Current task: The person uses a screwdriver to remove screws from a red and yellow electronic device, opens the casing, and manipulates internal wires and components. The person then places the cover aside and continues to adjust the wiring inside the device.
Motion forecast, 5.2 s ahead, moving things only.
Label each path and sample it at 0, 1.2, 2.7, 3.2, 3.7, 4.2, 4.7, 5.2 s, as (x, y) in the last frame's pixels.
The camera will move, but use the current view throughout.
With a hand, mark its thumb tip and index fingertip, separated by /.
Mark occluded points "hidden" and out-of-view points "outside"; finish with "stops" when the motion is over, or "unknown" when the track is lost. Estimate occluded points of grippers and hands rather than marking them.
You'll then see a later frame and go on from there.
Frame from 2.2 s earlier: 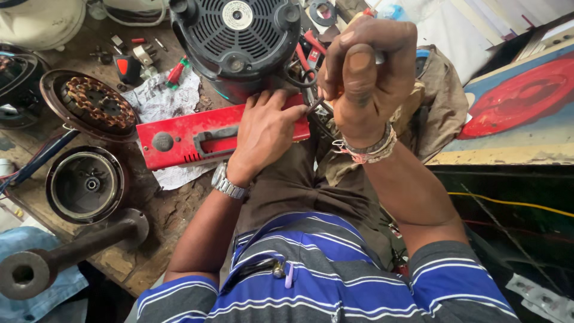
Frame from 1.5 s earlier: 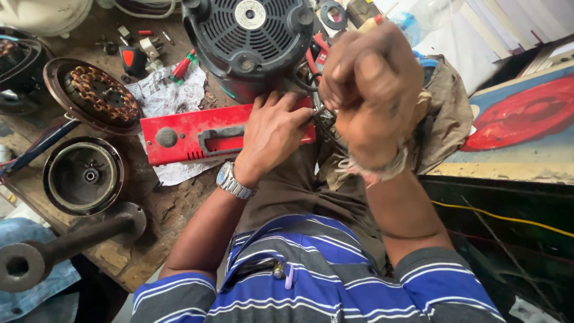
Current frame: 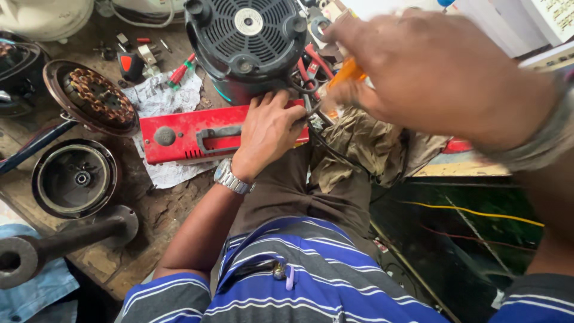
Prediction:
red and yellow electronic device: (223, 133) (219, 138) (218, 139) (218, 139) (218, 139) (211, 144) (218, 140) (222, 142)
orange-handled screwdriver: (343, 79) (327, 90) (428, 116) (424, 115) (304, 126) (24, 167) (24, 154) (28, 160)
left hand: (303, 124)/(302, 115) (299, 123)/(296, 116) (252, 158)/(242, 154) (186, 197)/(178, 198) (147, 159)/(128, 145) (122, 154)/(114, 144) (130, 158)/(125, 147) (135, 159)/(126, 150)
right hand: (342, 108)/(334, 70) (329, 79)/(340, 53) (460, 127)/(469, 125) (462, 133)/(477, 129) (340, 135)/(370, 107) (73, 154)/outside (54, 158)/outside (26, 186)/outside

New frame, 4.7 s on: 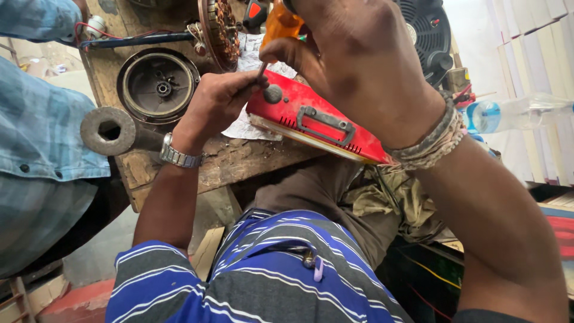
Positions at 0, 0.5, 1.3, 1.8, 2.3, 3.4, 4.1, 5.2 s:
red and yellow electronic device: (318, 120) (318, 124) (342, 115) (321, 129) hidden (328, 122) (340, 117) (340, 117)
orange-handled screwdriver: (276, 38) (273, 45) hidden hidden hidden (290, 67) (419, 173) (396, 125)
left hand: (257, 89)/(262, 77) (258, 92)/(259, 80) (255, 90)/(249, 82) (254, 102)/(253, 91) (252, 101)/(250, 86) (261, 97)/(256, 91) (228, 150)/(229, 141) (260, 129)/(231, 79)
right hand: (281, 56)/outside (248, 63)/(270, 10) (244, 24)/(241, 5) (222, 61)/(240, 49) (254, 83)/(257, 58) (358, 87)/(349, 50) (402, 180)/(412, 175) (400, 178)/(415, 141)

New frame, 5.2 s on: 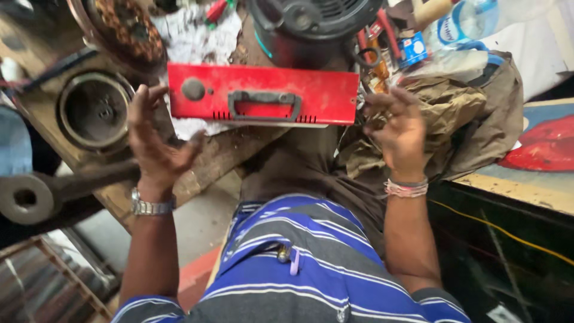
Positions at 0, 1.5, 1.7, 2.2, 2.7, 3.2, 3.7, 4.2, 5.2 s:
red and yellow electronic device: (263, 95) (286, 132) (287, 132) (293, 125) (294, 125) (289, 125) (287, 128) (290, 122) (276, 122)
left hand: (204, 127)/(137, 87) (245, 125)/(228, 108) (247, 127)/(239, 118) (251, 141)/(220, 95) (251, 137)/(221, 96) (251, 120)/(219, 87) (225, 66)/(223, 67) (226, 65)/(220, 70) (215, 62)/(212, 69)
right hand: (379, 140)/(394, 87) (336, 161)/(335, 149) (336, 159)/(334, 146) (336, 176)/(365, 140) (331, 182)/(359, 148) (338, 165)/(359, 138) (363, 124)/(367, 119) (349, 148)/(360, 133) (377, 81)/(391, 64)

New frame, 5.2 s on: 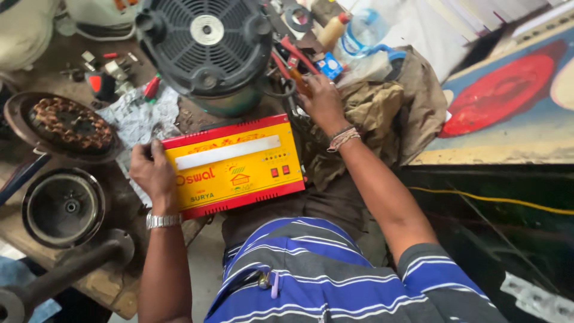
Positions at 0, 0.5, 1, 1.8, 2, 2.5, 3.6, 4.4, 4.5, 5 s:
orange-handled screwdriver: (296, 76) (305, 64) (348, 76) (322, 125) (312, 136) (334, 136) (280, 157) (303, 89) (301, 88) (298, 91)
left hand: (156, 141)/(156, 148) (153, 141)/(152, 145) (283, 134)/(280, 106) (282, 135)/(283, 117) (291, 137)/(296, 126) (232, 149)/(230, 140) (262, 171)/(262, 162) (293, 114)/(297, 101) (290, 115)/(295, 103) (288, 117)/(291, 109)
right hand: (301, 97)/(305, 79) (312, 76)/(317, 65) (350, 69)/(382, 41) (352, 115)/(353, 111) (339, 131)/(331, 130) (345, 128)/(349, 120) (291, 159)/(301, 139) (294, 97)/(293, 58) (293, 99)/(291, 59) (286, 99)/(295, 54)

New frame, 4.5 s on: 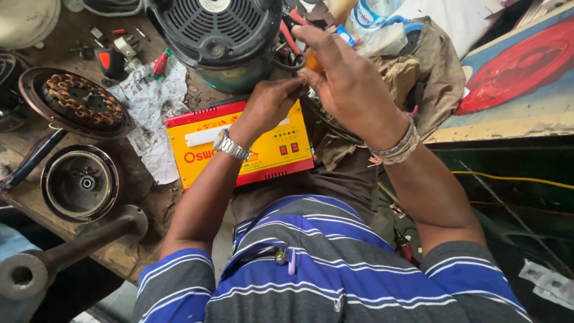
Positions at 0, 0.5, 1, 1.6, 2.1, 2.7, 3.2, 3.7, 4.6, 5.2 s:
red and yellow electronic device: (239, 145) (241, 146) (245, 150) (243, 155) (244, 153) (245, 148) (248, 148) stops
orange-handled screwdriver: (312, 63) (309, 66) hidden hidden (318, 68) (309, 75) (315, 73) (311, 77) (309, 80) (324, 69)
left hand: (301, 94)/(306, 80) (299, 96)/(302, 87) (299, 103)/(300, 94) stops
right hand: (304, 74)/(301, 28) (296, 75)/(305, 23) (295, 45)/(304, 68) (309, 38)/(308, 57) (341, 34)/(324, 36) (319, 74)/(306, 67) (312, 58)/(330, 30) (305, 63)/(322, 57) (311, 91)/(294, 76) (320, 69)/(326, 49)

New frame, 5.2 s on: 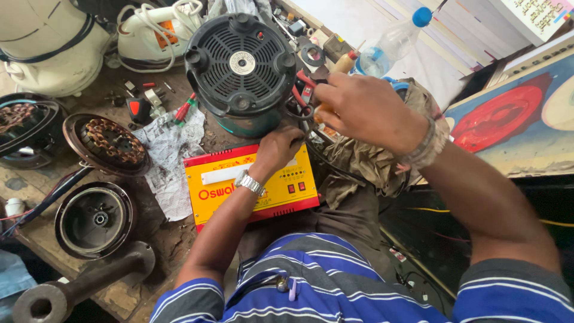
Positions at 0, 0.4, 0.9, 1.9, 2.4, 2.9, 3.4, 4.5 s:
orange-handled screwdriver: (321, 117) (330, 100) (134, 159) (120, 160) (116, 158) (125, 162) (129, 163) hidden
left hand: (300, 142)/(300, 136) (268, 151)/(267, 145) (164, 169)/(167, 162) (169, 169)/(165, 161) (171, 170)/(167, 160) (180, 171)/(172, 161) (185, 173)/(177, 163) (182, 159)/(175, 156)
right hand: (318, 116)/(323, 101) (336, 102)/(340, 68) (150, 153)/(102, 136) (133, 159)/(85, 146) (137, 155)/(80, 144) (96, 138)/(97, 146) (93, 163)/(101, 149) (112, 165)/(86, 137)

